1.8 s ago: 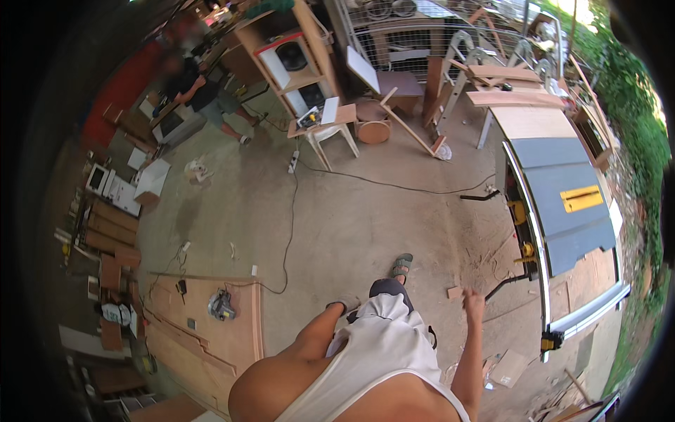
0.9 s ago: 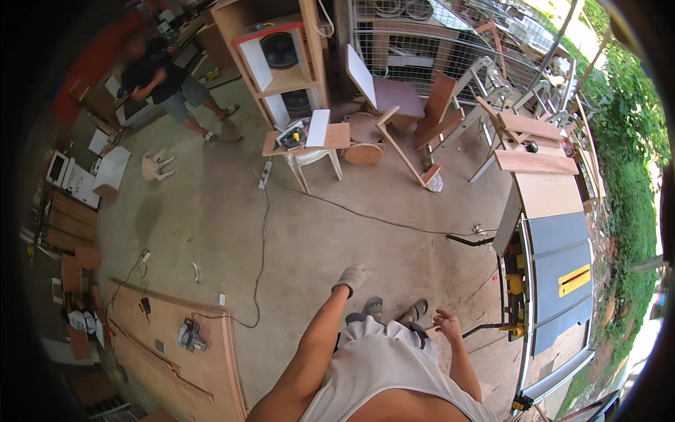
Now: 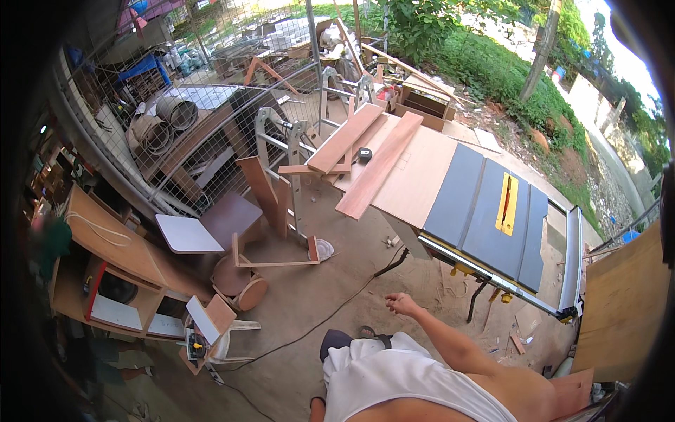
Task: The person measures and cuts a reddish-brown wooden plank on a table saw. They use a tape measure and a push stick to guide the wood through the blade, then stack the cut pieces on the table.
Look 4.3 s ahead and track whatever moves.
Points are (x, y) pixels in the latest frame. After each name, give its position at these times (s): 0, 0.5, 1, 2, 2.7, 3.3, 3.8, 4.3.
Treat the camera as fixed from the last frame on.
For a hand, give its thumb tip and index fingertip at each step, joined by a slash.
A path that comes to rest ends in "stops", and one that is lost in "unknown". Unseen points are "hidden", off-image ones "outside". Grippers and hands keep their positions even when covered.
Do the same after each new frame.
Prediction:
long reddish-brown plank: (382, 162) (382, 162) (382, 162) (374, 205) (382, 228) (393, 242) (480, 243) (508, 267)
left hand: (324, 376)/(324, 378) (318, 299)/(315, 294) (342, 230)/(348, 225) (292, 251)/(300, 249) (280, 210)/(280, 217) (312, 217)/(321, 223) (434, 216)/(439, 182) (506, 263)/(488, 209)
right hand: (388, 304)/(386, 299) (439, 373)/(437, 374) (409, 329)/(411, 327) (404, 344)/(405, 344) (385, 227)/(385, 231) (374, 245)/(377, 244) (517, 314)/(516, 303) (514, 343)/(514, 335)

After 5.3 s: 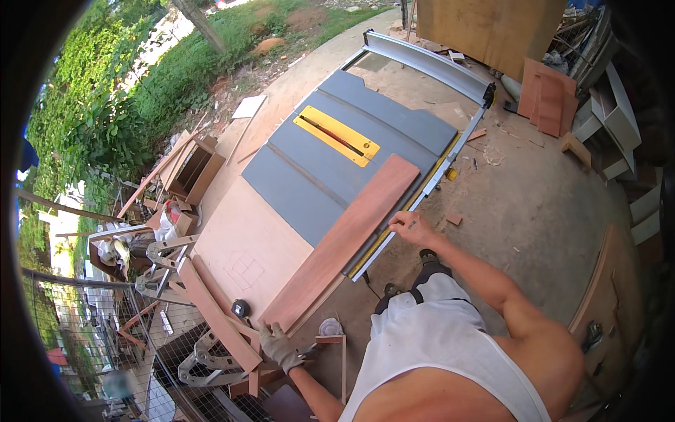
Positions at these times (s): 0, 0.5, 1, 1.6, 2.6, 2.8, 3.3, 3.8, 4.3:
long reddish-brown plank: (337, 245) (335, 257) (341, 253) (330, 264) (319, 259) (319, 259) (319, 259) (319, 259) (306, 268)
shorter reddish-brown plank: (216, 314) (216, 314) (216, 314) (216, 314) (215, 323) (219, 322) (219, 322) (225, 327) (219, 331)
yellow and black tape measure: (241, 308) (241, 308) (241, 308) (241, 308) (241, 308) (241, 308) (241, 308) (241, 308) (246, 323)
left hand: (279, 323)/(262, 321) (340, 283)/(314, 255) (269, 300)/(245, 291) (233, 325)/(222, 324) (251, 326)/(223, 341) (251, 327)/(231, 334) (259, 337)/(229, 345) (235, 308)/(213, 319) (257, 316)/(237, 319)
right hand: (391, 227)/(393, 224) (424, 182)/(423, 162) (417, 185)/(407, 170) (365, 265)/(341, 253) (346, 255)/(327, 246) (348, 249)/(329, 241) (348, 256)/(330, 247) (352, 256)/(335, 248) (324, 260)/(314, 249)

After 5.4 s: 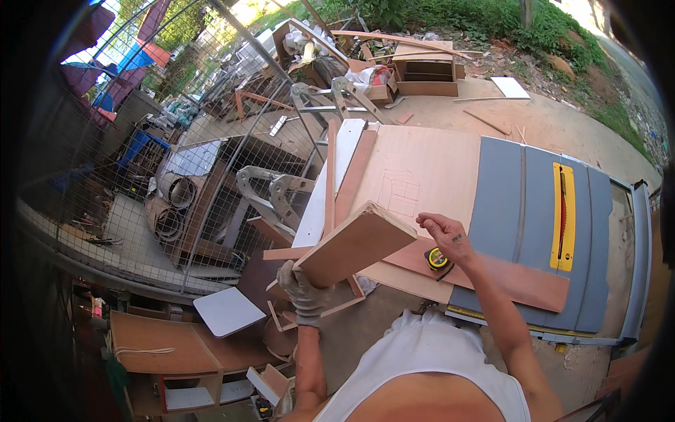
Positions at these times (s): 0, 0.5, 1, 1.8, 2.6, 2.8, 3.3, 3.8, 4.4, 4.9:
long reddish-brown plank: (472, 273) (472, 273) (472, 273) (472, 273) (472, 273) (472, 273) (472, 273) (472, 273) (472, 273) (492, 278)
shorter reddish-brown plank: (348, 249) (372, 297) (383, 294) (398, 308) (405, 307) (386, 309) (340, 243) (333, 196) (331, 194) (330, 189)
left hand: (332, 274)/(297, 267) (344, 311)/(314, 302) (346, 317)/(319, 311) (344, 324)/(315, 314) (359, 371)/(366, 330) (351, 353)/(371, 341) (327, 233)/(330, 232) (343, 195)/(321, 183) (335, 230)/(314, 209) (379, 257)/(395, 224)
right hand: (424, 224)/(420, 217) (416, 287)/(401, 253) (430, 270)/(420, 250) (438, 286)/(435, 276) (432, 248)/(428, 249) (431, 249)/(423, 248) (461, 250)/(460, 239) (512, 318)/(513, 310) (474, 291)/(480, 256) (470, 291)/(480, 258)

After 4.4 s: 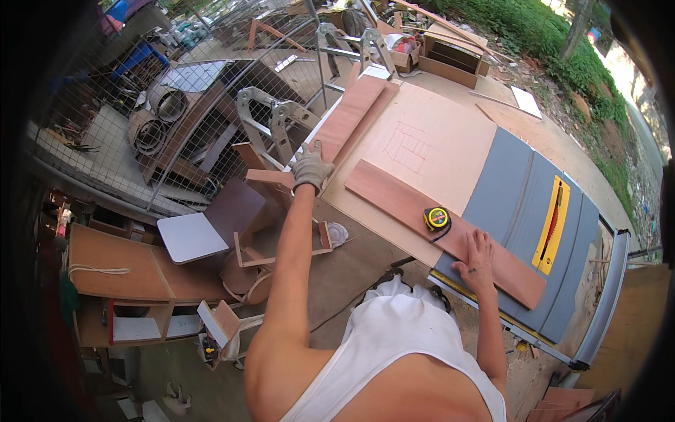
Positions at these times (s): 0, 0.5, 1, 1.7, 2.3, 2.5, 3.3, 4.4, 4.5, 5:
long reddish-brown plank: (445, 230) (454, 237) (459, 241) (463, 237) (469, 232) (470, 229) (468, 232) (451, 257) (451, 259) (436, 249)
yellow and black tape measure: (437, 218) (437, 218) (430, 214) (459, 236) (454, 224) (457, 221) (454, 220) (532, 296) (556, 314) (556, 316)
left hand: (330, 167)/(314, 142) (370, 206)/(394, 178) (383, 221)/(408, 185) (402, 234)/(425, 198) (398, 222)/(422, 190) (398, 218)/(423, 186) (395, 221)/(421, 187) (390, 237)/(424, 202) (391, 238)/(427, 203) (388, 231)/(420, 194)
right hand: (454, 266)/(468, 234) (451, 265)/(468, 236) (412, 227)/(423, 200) (441, 245)/(460, 227) (437, 233)/(453, 213) (441, 231)/(455, 211) (441, 235)/(454, 215) (511, 310)/(532, 302) (534, 321)/(553, 323) (540, 323)/(554, 326)

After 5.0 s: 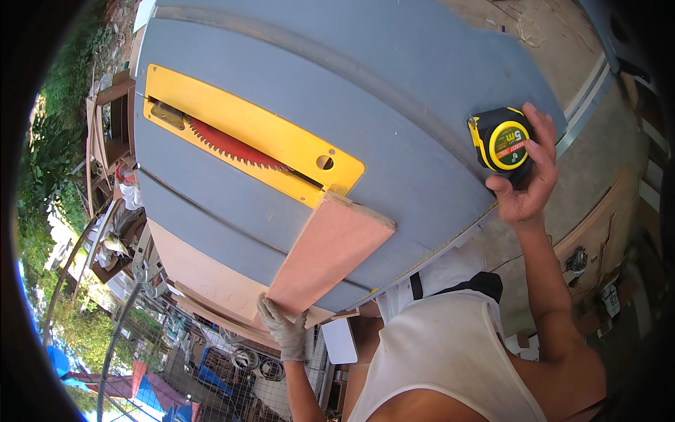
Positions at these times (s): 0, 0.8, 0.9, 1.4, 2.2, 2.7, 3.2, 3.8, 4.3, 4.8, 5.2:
long reddish-brown plank: (320, 260) (297, 242) (289, 252) (328, 342) (385, 379) (368, 350) (359, 345) (302, 295) (302, 288) (281, 288) (281, 288)
yellow and black tape measure: (503, 142) (494, 127) stops
left hand: (305, 309)/(264, 297) (311, 304)/(269, 278) (314, 326)/(270, 302) (369, 372)/(347, 347) (394, 364)/(363, 368) (391, 343)/(359, 340) (383, 325)/(349, 300) (338, 272)/(311, 243) (337, 256)/(309, 241) (424, 264)/(418, 261) (525, 244)/(531, 236)
right hand: (490, 183)/(527, 137) (483, 202)/(551, 160) (438, 313)/(484, 246) outside outside (407, 403)/outside (452, 296)/(448, 294) (419, 206)/(408, 196) (427, 180)/(414, 170) (391, 264)/(382, 258) (419, 309)/(414, 306)

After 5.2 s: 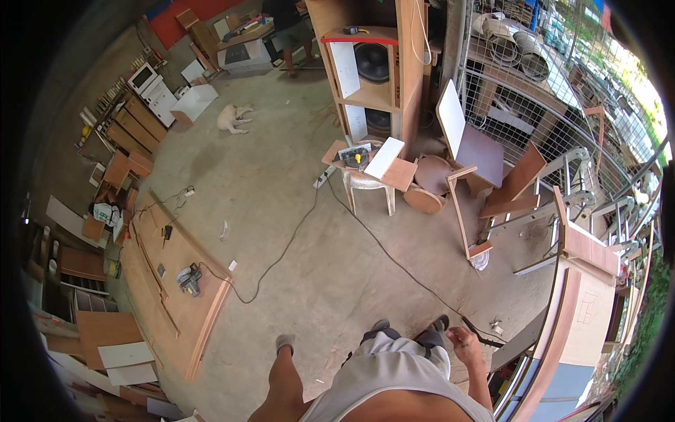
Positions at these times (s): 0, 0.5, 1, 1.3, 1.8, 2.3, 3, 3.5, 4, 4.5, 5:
black miter gauge with metal bar: (353, 157) (353, 157) (345, 163) (341, 159) (410, 307) (355, 373) (371, 408) (475, 401) (475, 395) (468, 394) (468, 393)
left hand: (298, 337)/(291, 341) (342, 336)/(337, 328) (292, 326)/(286, 325) (283, 223)/(280, 215) (380, 163)/(386, 151) (406, 273)/(417, 270) (465, 313)/(486, 315) (471, 379)/(466, 382) (464, 366)/(464, 376) (455, 366)/(459, 377) (455, 363)/(459, 375)
right hand: (449, 335)/(451, 332) (385, 250)/(389, 251) (339, 184)/(342, 180) (337, 182)/(337, 178) (392, 303)/(398, 302) (338, 362)/(339, 364) (345, 393)/(348, 395) (436, 379)/(444, 380) (440, 370)/(447, 370) (433, 370)/(438, 371) (433, 369)/(439, 370)

